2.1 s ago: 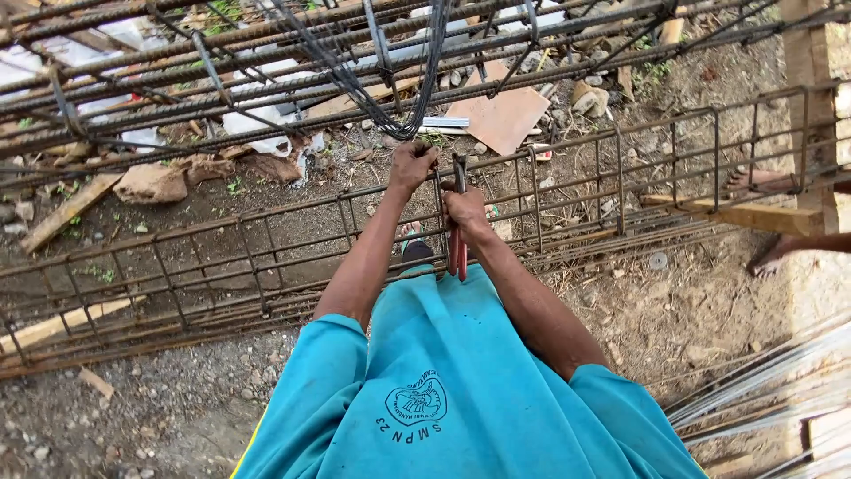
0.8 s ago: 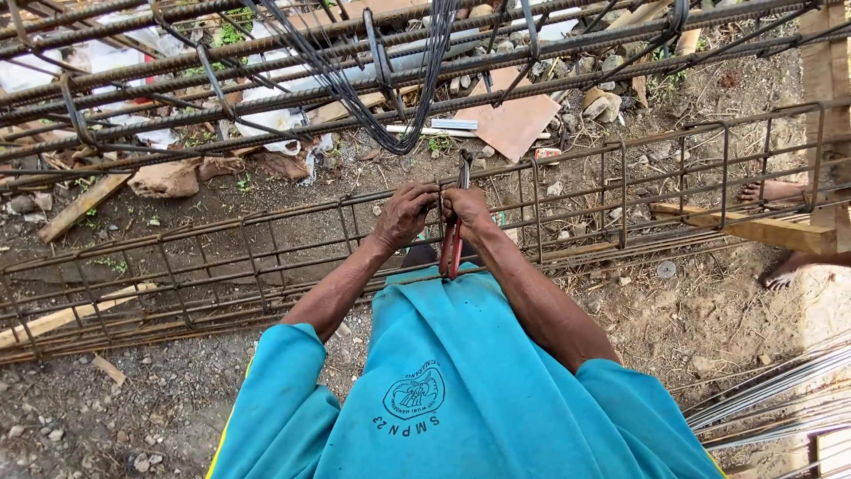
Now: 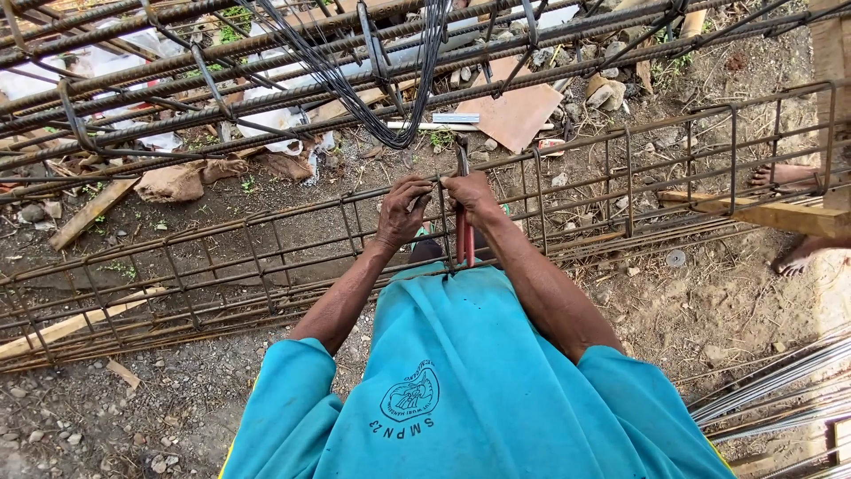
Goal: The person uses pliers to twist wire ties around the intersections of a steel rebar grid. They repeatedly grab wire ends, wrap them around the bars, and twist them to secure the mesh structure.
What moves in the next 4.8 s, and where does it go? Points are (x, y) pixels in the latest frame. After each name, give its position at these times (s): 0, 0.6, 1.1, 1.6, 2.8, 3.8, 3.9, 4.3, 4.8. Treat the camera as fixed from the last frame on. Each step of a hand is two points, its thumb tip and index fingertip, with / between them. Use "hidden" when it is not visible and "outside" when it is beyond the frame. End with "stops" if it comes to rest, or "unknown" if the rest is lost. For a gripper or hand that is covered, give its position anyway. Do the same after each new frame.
red-handled pliers: (464, 201) (465, 200) (463, 199) (466, 199) (475, 187) (465, 195) (461, 197) (461, 189) (504, 177)
left hand: (429, 194)/(432, 191) (438, 193)/(433, 177) (433, 193)/(426, 191) (444, 181)/(438, 165) (443, 189)/(440, 176) (439, 169)/(438, 165) (436, 170)/(440, 168) (438, 182)/(439, 180) (435, 175)/(442, 170)
right hand: (448, 185)/(451, 185) (442, 183)/(445, 183) (441, 183)/(444, 184) (442, 183)/(444, 184) (451, 181)/(455, 184) (445, 184)/(446, 189) (439, 181)/(442, 185) (431, 166)/(433, 179) (520, 196)/(506, 175)

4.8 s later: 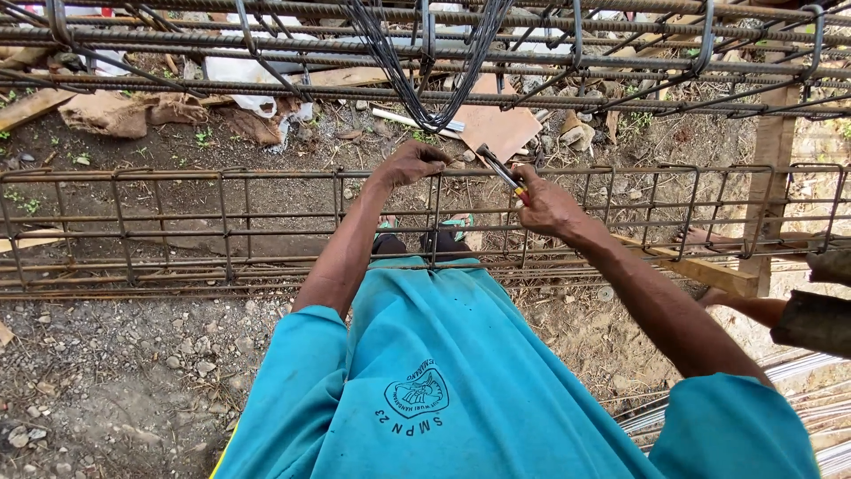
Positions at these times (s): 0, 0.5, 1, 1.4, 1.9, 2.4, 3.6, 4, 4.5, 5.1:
red-handled pliers: (513, 184) (507, 147) (503, 148) (508, 168) (498, 191) (501, 175) (504, 164) stops
left hand: (441, 168)/(449, 164) (437, 165)/(439, 148) (438, 164)/(439, 146) (439, 162)/(451, 144) (491, 188)/(493, 176) (501, 189)/(505, 157) (504, 173)/(502, 146) (503, 178)/(509, 156) (510, 179)/(514, 146) (521, 180)/(515, 146)
right hand: (525, 206)/(515, 183) (516, 167)/(508, 163) (507, 174)/(499, 164) (511, 181)/(515, 180) (498, 199)/(521, 198) (521, 187)/(532, 192) (531, 169)/(534, 159) (508, 182)/(532, 184) (526, 179)/(550, 188) (534, 170)/(537, 147)

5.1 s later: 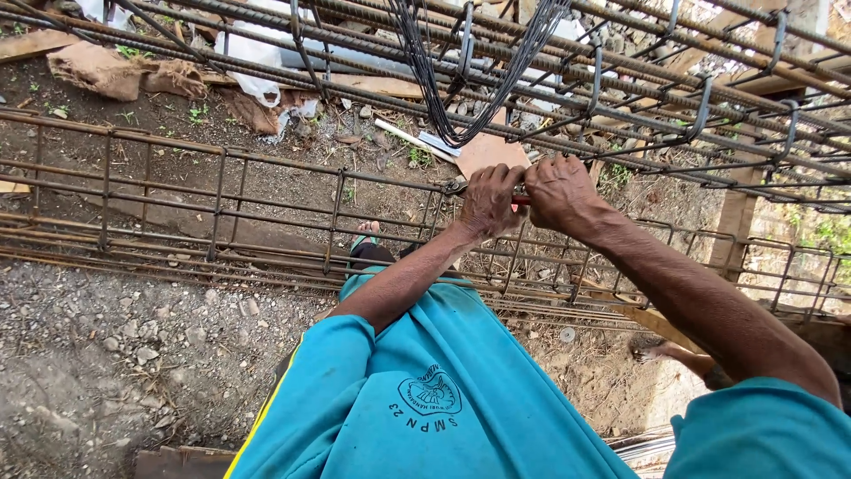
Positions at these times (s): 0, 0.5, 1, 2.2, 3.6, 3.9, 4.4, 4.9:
red-handled pliers: (512, 192) (515, 192) (471, 269) (462, 150) (488, 368) (463, 351) (537, 319) (634, 309)
thin black wire tie: hidden hidden hidden hidden (436, 332) (423, 323) (506, 254) hidden
left hand: (521, 209)/(522, 176) (532, 196)/(521, 185) (475, 287)/(471, 270) (444, 132)/(441, 113) (451, 308)/(478, 263) (410, 269)/(443, 315) (499, 257)/(506, 295) (399, 214)/(427, 258)
right hand: (538, 200)/(543, 181) (530, 208)/(550, 193) (481, 284)/(481, 281) (451, 159)/(456, 137) (475, 353)/(465, 348) (457, 348)/(449, 329) (523, 290)/(519, 277) (635, 281)/(621, 285)

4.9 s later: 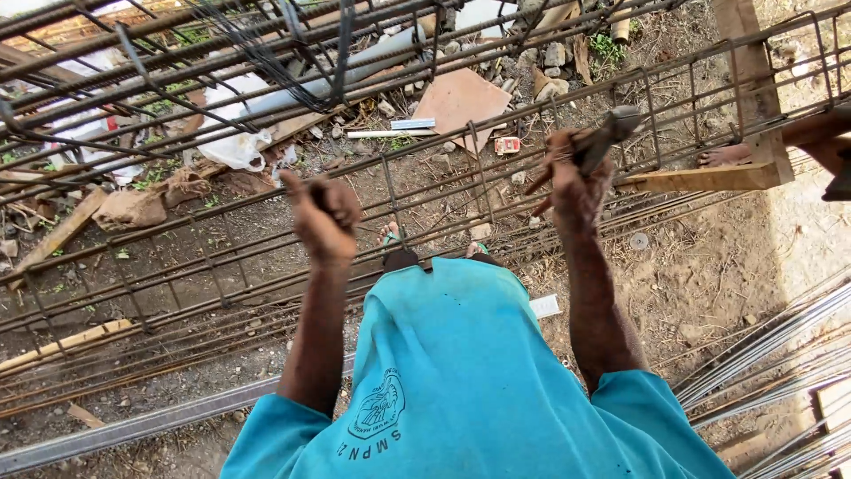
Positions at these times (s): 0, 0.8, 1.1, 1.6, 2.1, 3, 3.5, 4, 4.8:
red-handled pliers: (580, 160) (766, 228) (586, 257) (582, 249) (566, 263) (520, 228) (518, 224) (515, 227) (510, 238)
thin black wire tie: hidden hidden (534, 211) (537, 227) (517, 221) (489, 213) (490, 215) (493, 216) (496, 213)
left hand: (274, 176)/(327, 205) (481, 257)/(483, 262) (533, 222)/(535, 201) (524, 211)/(530, 204) (484, 217)/(481, 213) (478, 197)/(480, 198) (481, 198)/(483, 203) (493, 211)/(495, 214) (504, 209)/(493, 211)
right hand: (562, 130)/(557, 143) (741, 227)/(736, 196) (567, 254)/(567, 257) (552, 250)/(551, 249) (556, 266)/(552, 261) (505, 227)/(503, 222) (503, 220)/(500, 219) (497, 215)/(500, 221) (497, 223)/(497, 225)

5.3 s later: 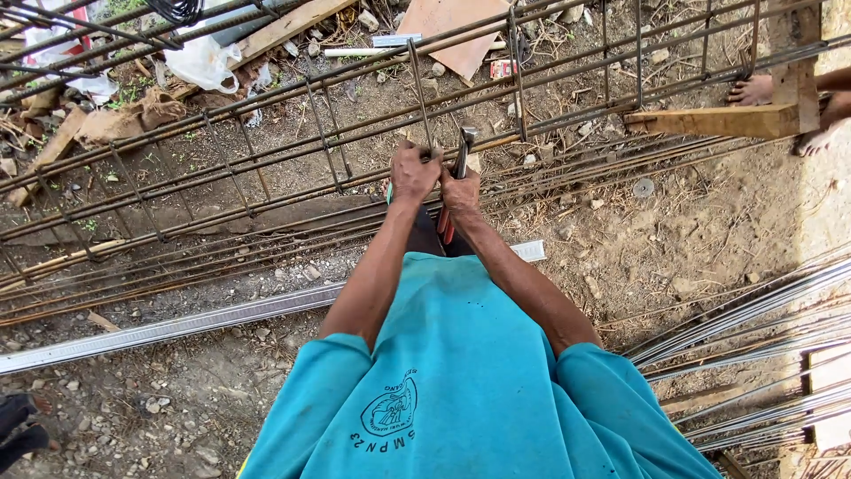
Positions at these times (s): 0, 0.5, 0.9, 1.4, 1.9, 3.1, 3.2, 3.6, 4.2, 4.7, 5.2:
red-handled pliers: (456, 182) (459, 180) (445, 182) (454, 184) (417, 218) (445, 214) (476, 207) (453, 227) (457, 232) (455, 219) (466, 225)
thin black wire tie: (436, 157) (436, 163) (436, 163) (435, 163) (428, 164) (437, 167) stops
left hand: (437, 153)/(434, 158) (439, 159)/(434, 169) (427, 158)/(428, 161) (437, 156)/(435, 162) (432, 154)/(424, 164) (439, 159)/(429, 175) (441, 169)/(421, 162) (432, 190)/(431, 187) (433, 197)/(432, 193) (469, 186)/(453, 193) (472, 178)/(467, 186)
right hand: (439, 167)/(439, 169) (428, 171)/(430, 168) (432, 180)/(445, 175) (439, 181)/(440, 181) (411, 188)/(410, 197) (426, 211)/(426, 204) (460, 199)/(461, 201) (444, 233)/(434, 215) (448, 228)/(442, 221) (446, 223)/(459, 204) (470, 249)/(462, 247)

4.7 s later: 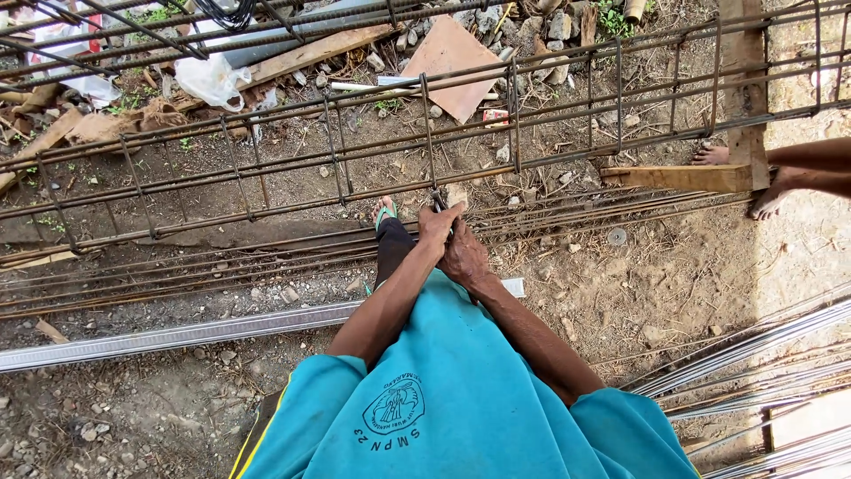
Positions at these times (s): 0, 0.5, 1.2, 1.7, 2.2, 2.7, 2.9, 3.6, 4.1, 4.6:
red-handled pliers: (448, 237) (458, 242) (465, 231) (458, 244) (460, 240) (457, 233) (458, 235) (458, 244) (457, 242) (469, 244)
left hand: (463, 207)/(446, 214) (467, 200)/(461, 207) (477, 203)/(464, 216) (470, 204)/(470, 219) (466, 208)/(451, 217) (473, 206)/(457, 219) (464, 208)/(461, 220) (463, 205)/(464, 214) (464, 205)/(464, 214) (479, 203)/(475, 217)
right hand: (440, 237)/(453, 222) (462, 263)/(454, 261) (469, 258)/(478, 248) (458, 265)/(446, 271) (457, 273)/(458, 272) (460, 269)/(464, 270) (460, 275)/(465, 269) (459, 271)/(454, 279) (449, 266)/(456, 275) (462, 271)/(469, 286)

